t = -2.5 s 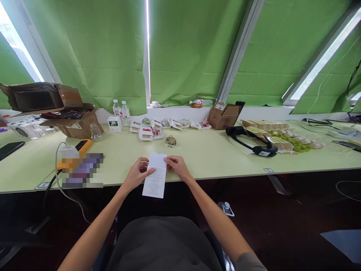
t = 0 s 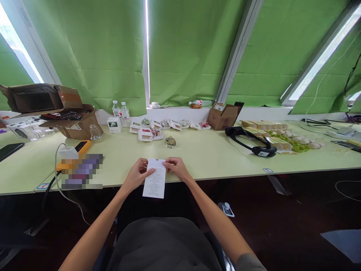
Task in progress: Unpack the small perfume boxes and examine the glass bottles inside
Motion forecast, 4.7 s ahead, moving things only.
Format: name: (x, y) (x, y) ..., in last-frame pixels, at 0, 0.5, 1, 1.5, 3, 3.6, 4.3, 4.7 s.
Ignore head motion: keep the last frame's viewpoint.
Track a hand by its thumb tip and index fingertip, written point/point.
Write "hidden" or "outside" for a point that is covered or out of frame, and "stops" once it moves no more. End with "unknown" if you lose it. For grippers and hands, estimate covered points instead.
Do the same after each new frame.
white printed perfume box: (155, 178) (154, 179) (154, 179) (154, 179) (150, 172) (150, 172) (150, 171) (152, 167)
left hand: (154, 170)/(150, 166) (154, 169)/(150, 166) (154, 169)/(151, 165) (154, 169)/(152, 164) (147, 161)/(145, 158) (147, 162)/(144, 159) (147, 162)/(143, 156) (151, 166)/(147, 155)
right hand: (164, 164)/(164, 167) (163, 166)/(161, 167) (163, 166)/(161, 167) (163, 165)/(161, 167) (163, 164)/(162, 153) (160, 170)/(160, 161) (160, 172)/(156, 163) (162, 165)/(158, 157)

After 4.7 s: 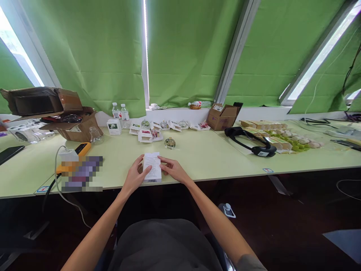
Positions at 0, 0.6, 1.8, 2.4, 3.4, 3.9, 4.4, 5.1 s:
white printed perfume box: (152, 168) (152, 167) (140, 162) (139, 160) (138, 160) (138, 160) (138, 160) (130, 160)
left hand: (151, 167)/(146, 156) (155, 173)/(156, 166) (150, 169)/(145, 169) (144, 169)/(147, 163) (146, 169)/(147, 162) (146, 169)/(147, 162) (143, 168)/(145, 162) (152, 171)/(149, 167)
right hand: (162, 166)/(158, 158) (161, 167)/(158, 162) (161, 167)/(158, 166) (161, 167)/(158, 166) (161, 167)/(158, 166) (161, 167)/(158, 166) (161, 166)/(158, 165) (178, 154)/(180, 149)

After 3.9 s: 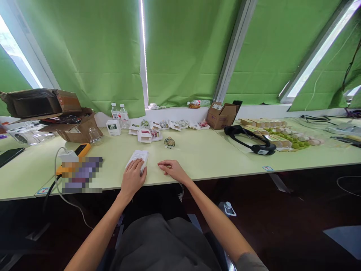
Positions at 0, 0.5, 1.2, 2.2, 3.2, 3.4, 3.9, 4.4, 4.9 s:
white printed perfume box: (138, 160) (137, 160) (130, 160) stops
round ornate glass perfume bottle: (169, 142) (169, 142) (169, 142) (167, 144) (157, 148) (155, 148) stops
left hand: (146, 169)/(147, 163) (142, 168)/(145, 162) (151, 172)/(149, 167) (148, 170)/(148, 169) (163, 149)/(160, 145) (162, 151)/(159, 147) stops
right hand: (160, 167)/(158, 166) (161, 166)/(158, 165) (178, 153)/(179, 149) (169, 147)/(170, 145) (164, 152)/(161, 151) (168, 149)/(165, 145) (164, 146)/(165, 137) (166, 147)/(162, 143) (166, 149)/(161, 146)

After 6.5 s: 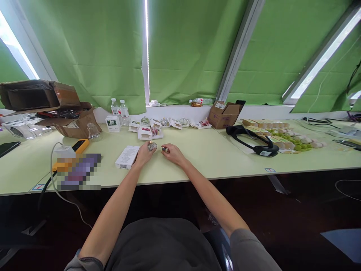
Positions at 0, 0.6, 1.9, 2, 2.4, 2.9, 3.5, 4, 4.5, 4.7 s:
left hand: (156, 149)/(153, 144) (157, 147)/(157, 149) (159, 149)/(159, 149) (162, 151)/(162, 149) (162, 153)/(163, 147) (163, 155)/(164, 151) (162, 154)/(164, 151) (161, 155)/(163, 151) stops

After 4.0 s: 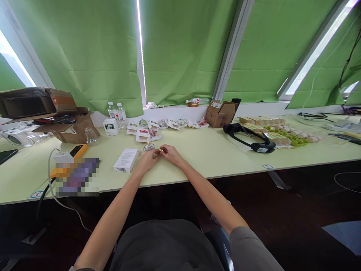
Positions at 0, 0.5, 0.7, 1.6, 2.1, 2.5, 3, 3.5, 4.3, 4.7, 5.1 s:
small yellowish perfume vial: (160, 152) (160, 152) (161, 152) (164, 151) (170, 148) (171, 147) (172, 147) stops
left hand: (159, 157)/(161, 152) (158, 156)/(161, 154) (157, 157)/(161, 153) (157, 157)/(159, 154) (157, 156)/(159, 154) (157, 156)/(160, 155) (156, 156)/(159, 154) (157, 155)/(159, 152) (159, 154)/(158, 151) (159, 152)/(158, 151) (156, 148)/(156, 152)
right hand: (161, 153)/(159, 150) (161, 154)/(159, 150) (162, 153)/(160, 150) (163, 152)/(162, 151) (171, 150)/(168, 147) (173, 150)/(171, 144) (167, 147)/(165, 145) (162, 155)/(159, 153) (159, 157)/(157, 155) (160, 156)/(158, 156) (160, 155)/(160, 155)

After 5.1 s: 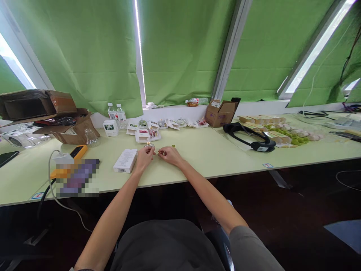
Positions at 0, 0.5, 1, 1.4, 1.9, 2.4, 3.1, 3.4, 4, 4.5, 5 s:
round ornate glass perfume bottle: (149, 148) (150, 148) (149, 149) (150, 149) (152, 149) (155, 151) stops
left hand: (155, 149)/(155, 152) (150, 146)/(149, 149) (150, 148)/(146, 145) (151, 150)/(146, 145) (153, 149)/(149, 146) (156, 151)/(155, 146) (160, 153)/(159, 151) stops
right hand: (160, 155)/(159, 156) (160, 155)/(160, 155) (161, 154)/(160, 155) (161, 154)/(160, 153) (162, 149)/(162, 148) (163, 147)/(161, 145) (161, 148)/(160, 145) stops

